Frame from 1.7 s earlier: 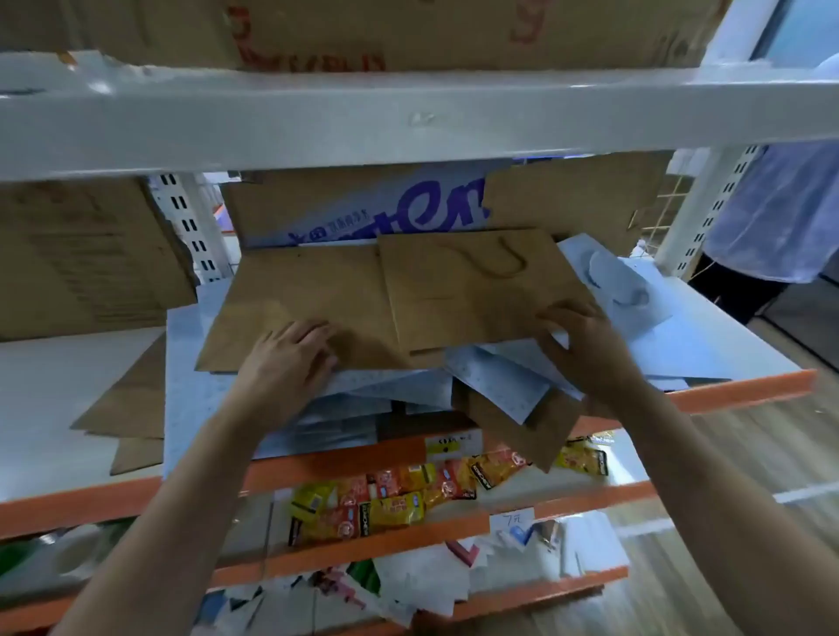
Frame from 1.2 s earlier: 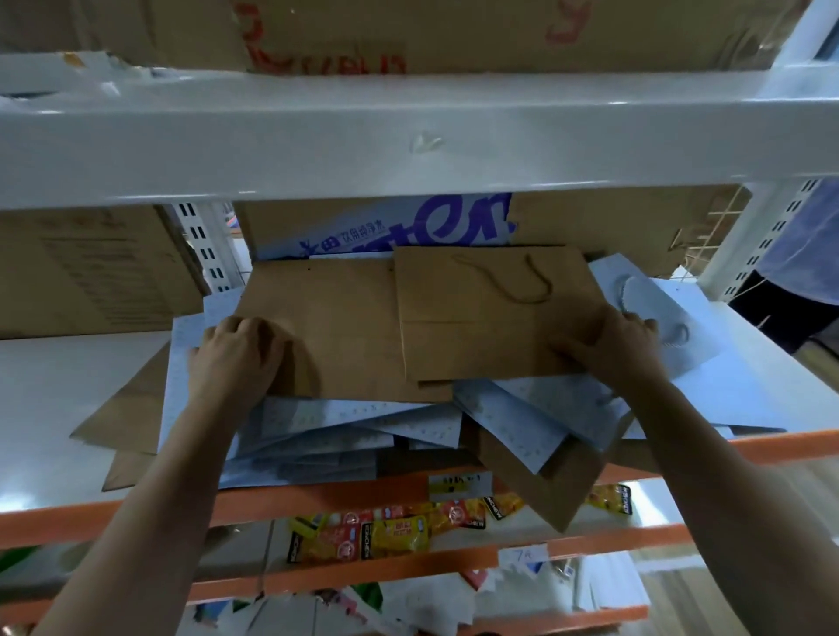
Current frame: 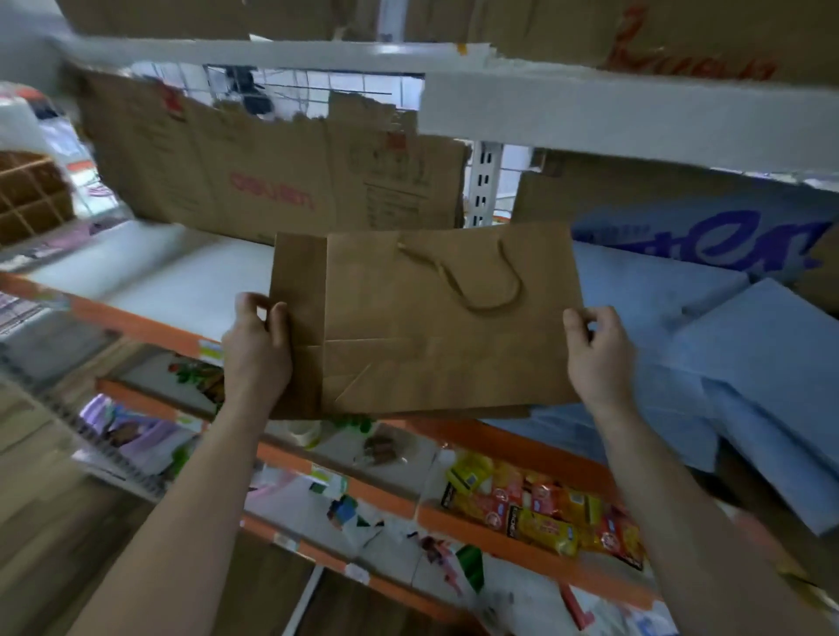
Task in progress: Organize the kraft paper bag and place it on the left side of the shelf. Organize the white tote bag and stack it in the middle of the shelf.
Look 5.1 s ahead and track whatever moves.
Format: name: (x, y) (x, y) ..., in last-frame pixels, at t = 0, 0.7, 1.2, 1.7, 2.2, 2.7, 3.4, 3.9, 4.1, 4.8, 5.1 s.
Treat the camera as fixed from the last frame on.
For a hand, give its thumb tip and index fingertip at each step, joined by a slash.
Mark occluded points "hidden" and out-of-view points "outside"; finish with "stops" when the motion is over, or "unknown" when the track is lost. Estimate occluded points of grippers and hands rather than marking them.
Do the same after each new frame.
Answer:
kraft paper bag with cord handle: (452, 319) (295, 268) (252, 268) (210, 282) (225, 289) (217, 280) (203, 269) (224, 275) stops
plain kraft paper bag: (304, 321) (142, 259) (116, 249) (103, 240) (124, 242) (112, 239) hidden hidden hidden hidden hidden
left hand: (274, 301)/(267, 307) (116, 245)/(114, 248) (109, 238)/(99, 243) (111, 232)/(98, 237) (132, 231)/(117, 237) (113, 225)/(117, 231) (99, 233)/(112, 240) (112, 249)/(127, 247) (117, 248)/(127, 244) (242, 265)/(265, 259) (346, 322)/(368, 314)
right hand: (571, 310)/(575, 324) (353, 243)/(360, 251) (280, 239)/(290, 245) (213, 255)/(218, 264) (211, 263)/(223, 272) (203, 257)/(216, 266) (179, 261)/(197, 260) (195, 263)/(217, 261) (194, 265)/(217, 262) (293, 285)/(315, 281) (403, 348)/(428, 344)

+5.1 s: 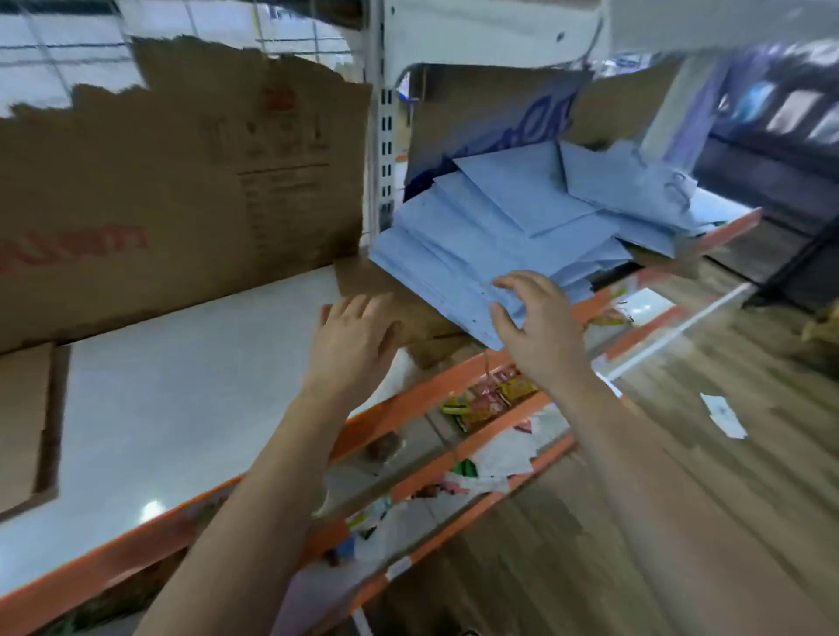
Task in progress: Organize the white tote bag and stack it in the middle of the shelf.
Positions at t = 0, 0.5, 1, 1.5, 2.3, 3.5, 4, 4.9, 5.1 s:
white Prince gift bag: (619, 184) (619, 184) (619, 184) (614, 182) (608, 203) (592, 215) (583, 220) (567, 206) (540, 231)
white Prince gift bag: (522, 186) (522, 186) (522, 186) (522, 186) (522, 186) (532, 184) (515, 212) (514, 218) (471, 260)
left hand: (394, 329)/(385, 312) (537, 252)/(522, 240) (568, 199)/(555, 186) (591, 184)/(567, 178) (593, 193)/(572, 180) (534, 168)/(516, 164) (523, 175)/(490, 164) (503, 193)/(487, 211) (461, 242)/(440, 260)
right hand: (494, 303)/(495, 289) (610, 272)/(609, 262) (643, 218)/(641, 215) (657, 195)/(648, 193) (658, 205)/(656, 183) (648, 196)/(638, 197) (639, 202)/(630, 206) (623, 183)/(623, 187) (600, 191)/(589, 202)

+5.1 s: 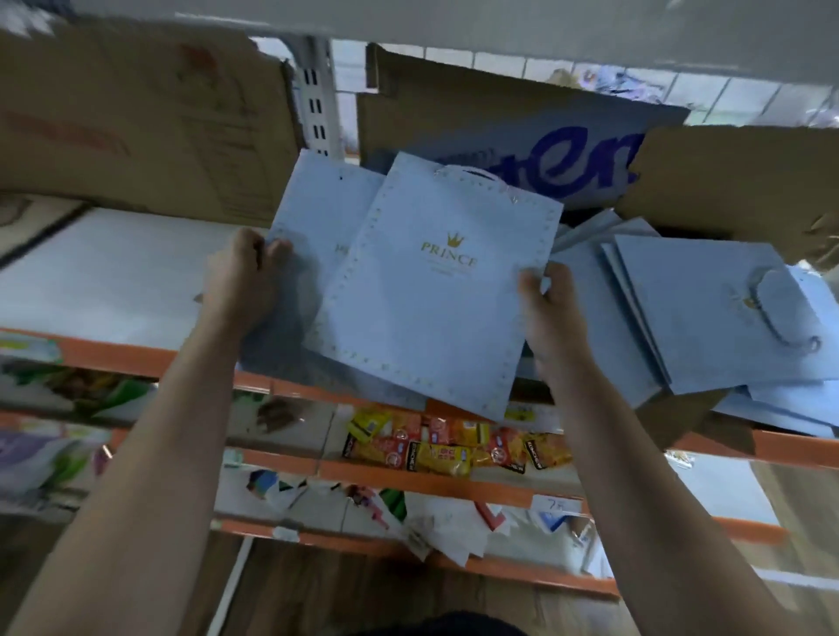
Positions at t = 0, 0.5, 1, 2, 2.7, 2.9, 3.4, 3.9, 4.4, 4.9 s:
white Prince gift bag: (437, 282) (238, 323) (205, 285) (187, 299) (151, 263) (160, 267) (125, 256) stops
white Prince gift bag: (312, 269) (126, 292) (103, 274) (131, 268) hidden hidden hidden hidden hidden hidden
left hand: (279, 241)/(264, 250) (65, 277)/(67, 299) (48, 251)/(51, 276) (106, 243)/(80, 254) (10, 257)/(31, 254) (10, 258)/(32, 260) (15, 258)/(31, 261) (14, 261)/(33, 262) (80, 249)/(102, 243) (258, 280)/(279, 270)
right hand: (522, 264)/(519, 276) (282, 317)/(286, 309) (235, 252)/(243, 253) (196, 267)/(213, 271) (147, 259)/(171, 237) (158, 263)/(189, 240) (86, 300)/(145, 269) (96, 317)/(134, 271) (131, 267)/(155, 249) (352, 309)/(364, 298)

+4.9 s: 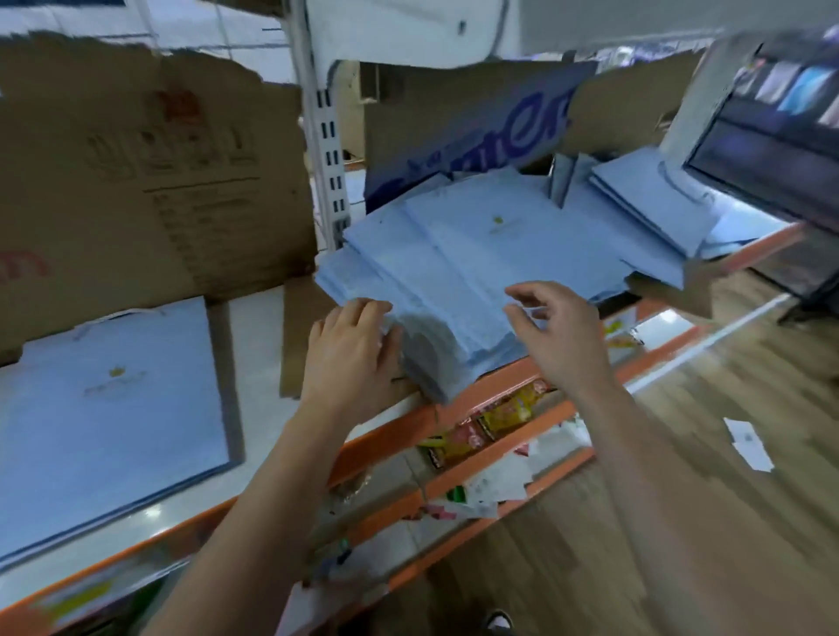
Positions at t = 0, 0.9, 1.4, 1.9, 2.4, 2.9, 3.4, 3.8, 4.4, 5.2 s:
white Prince gift bag: (514, 249) (506, 261) (500, 250) (496, 255) (461, 233) (308, 319) (255, 399) (246, 407) (150, 395) (132, 405)
white Prince gift bag: (419, 269) (419, 269) (405, 278) (415, 270) (345, 262) (119, 373) (56, 442) (66, 431) hidden hidden
left hand: (392, 330)/(384, 314) (428, 275)/(409, 266) (406, 285)/(392, 305) (431, 272)/(399, 266) (329, 280)/(306, 268) (43, 389)/(32, 381) (6, 448)/outside (26, 433)/(6, 451) outside (4, 562)/outside
right hand: (510, 306)/(505, 293) (529, 262)/(565, 233) (525, 245)/(557, 216) (522, 254)/(555, 228) (505, 215)/(520, 206) (352, 281)/(367, 294) (279, 373)/(295, 385) (265, 389)/(279, 397) (151, 388)/(182, 350) (151, 502)/(175, 423)

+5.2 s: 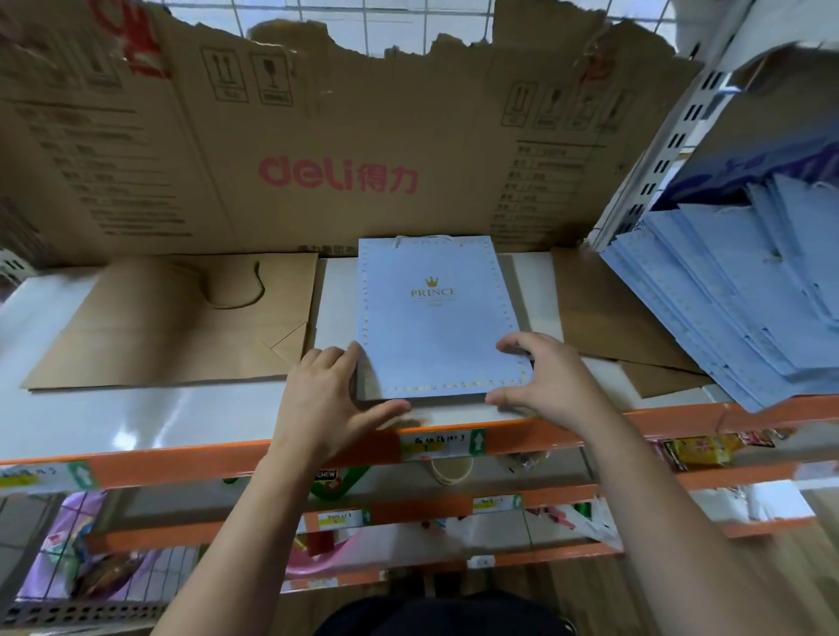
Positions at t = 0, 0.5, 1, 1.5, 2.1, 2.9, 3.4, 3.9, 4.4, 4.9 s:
white Prince gift bag with rope handle: outside outside outside outside outside outside outside outside outside (791, 306)
white Prince gift bag: hidden hidden hidden hidden hidden outside outside outside outside (701, 304)
left hand: (407, 399)/(359, 355) (431, 342)/(403, 316) (695, 320)/(658, 309) (795, 312)/(755, 300) outside outside outside outside outside (738, 332)/(688, 353)
right hand: (483, 397)/(496, 342) (528, 340)/(535, 306) outside outside outside outside outside outside outside outside

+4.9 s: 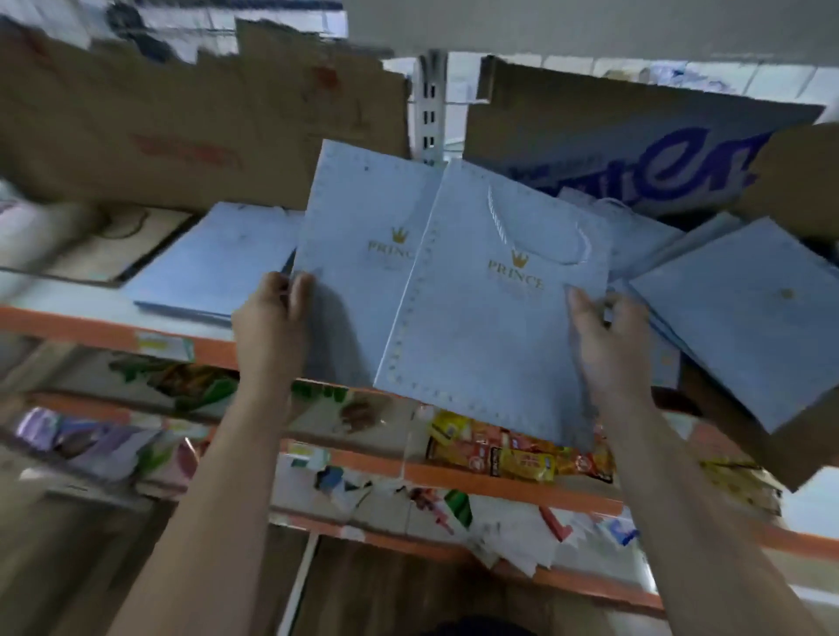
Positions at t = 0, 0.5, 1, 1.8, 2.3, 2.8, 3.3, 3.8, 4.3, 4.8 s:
white Prince gift bag with rope handle: (498, 299) (370, 303) (328, 294) (311, 296) (292, 275) (292, 282) (280, 274) (290, 276) (271, 269) (271, 269)
white Prince gift bag: (361, 269) (235, 276) (208, 255) (208, 253) hidden hidden hidden hidden hidden hidden
left hand: (298, 272)/(292, 292) (179, 275)/(184, 293) (170, 255)/(158, 268) (179, 250)/(157, 263) (128, 251)/(140, 257) (137, 254)/(143, 258) (144, 253)/(162, 251) (174, 274)/(176, 257) (261, 266)/(278, 249) (472, 333)/(485, 311)
right hand: (575, 290)/(580, 310) (390, 267)/(406, 268) (326, 239)/(343, 242) (288, 248)/(307, 252) (255, 236)/(286, 226) (259, 247)/(295, 243) (229, 274)/(273, 257) (228, 278)/(279, 258) (317, 277)/(343, 260) (558, 377)/(575, 357)

